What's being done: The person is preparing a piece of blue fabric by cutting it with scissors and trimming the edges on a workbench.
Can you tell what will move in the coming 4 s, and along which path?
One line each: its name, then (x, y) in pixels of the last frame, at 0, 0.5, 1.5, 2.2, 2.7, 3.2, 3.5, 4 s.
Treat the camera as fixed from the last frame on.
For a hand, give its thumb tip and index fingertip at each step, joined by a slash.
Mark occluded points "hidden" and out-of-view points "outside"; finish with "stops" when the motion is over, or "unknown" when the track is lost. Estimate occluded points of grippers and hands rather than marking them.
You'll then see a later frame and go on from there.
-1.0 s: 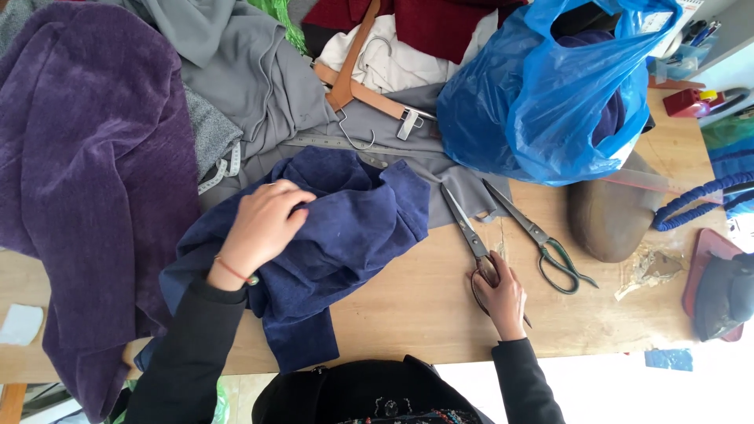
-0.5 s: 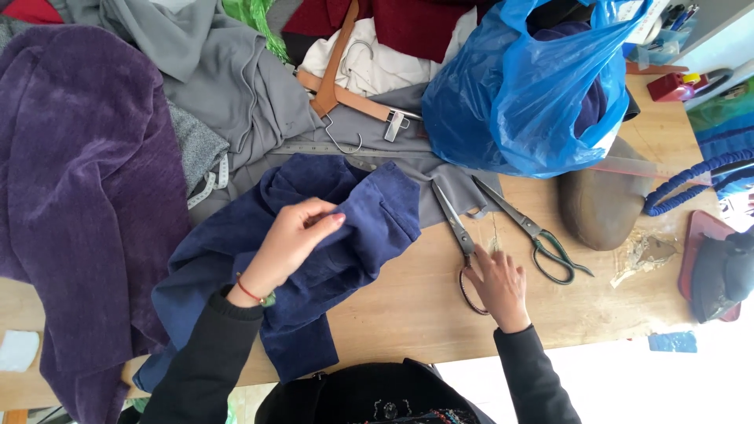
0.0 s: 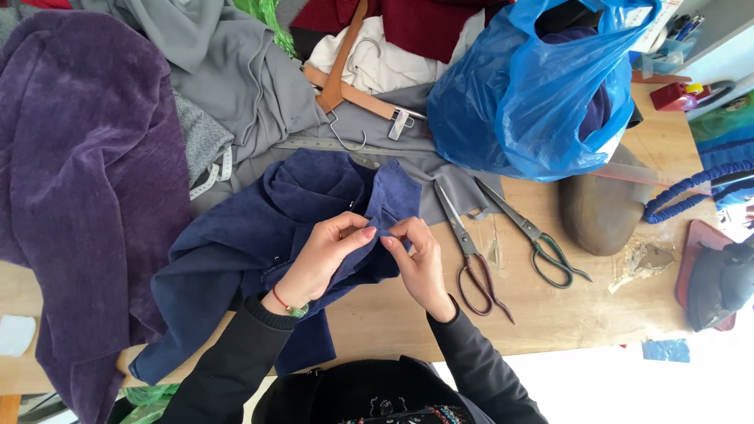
scissors with dark red handles: (467, 245) (467, 245) (466, 254) (432, 273) (436, 273) (439, 279) stops
left hand: (376, 231)/(376, 230) (400, 264)/(398, 229) (344, 219)/(351, 214) (343, 217)/(348, 212) (347, 220)/(352, 216) (354, 224)/(359, 226) (359, 222)/(361, 223) (363, 222)/(364, 225)
right hand: (381, 237)/(386, 241) (405, 232)/(407, 242) (456, 284)/(470, 260) (434, 311)/(445, 266) (438, 312)/(446, 267) (456, 323)/(445, 278) (457, 321)/(447, 277) (460, 321)/(440, 279)

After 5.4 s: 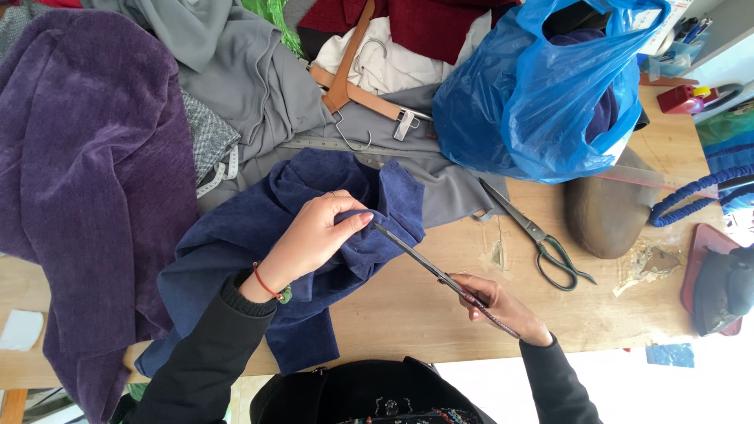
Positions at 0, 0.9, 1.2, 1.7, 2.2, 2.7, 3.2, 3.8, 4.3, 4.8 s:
navy blue fabric garment: (300, 251) (301, 250) (303, 248) (301, 251) (297, 252) (296, 251) (291, 247) (300, 250) (300, 261) (293, 278)
scissors with dark red handles: (445, 278) (447, 273) (478, 247) stops
left hand: (369, 214)/(372, 219) (372, 211)/(374, 214) (337, 212)/(340, 211) (307, 219)/(311, 213) (342, 220)/(350, 214) (314, 213)/(323, 208) (366, 226)/(367, 217) (309, 221)/(316, 208) (303, 299)/(310, 290) (267, 226)/(261, 229)
right hand: (465, 316)/(443, 276) (458, 315)/(451, 271) (468, 275)/(485, 255) (477, 270)/(492, 248) (352, 232)/(358, 212) (442, 164)/(426, 179) (370, 206)/(371, 220) (406, 189)/(407, 201) (423, 278)/(416, 269) (413, 243)/(421, 234)

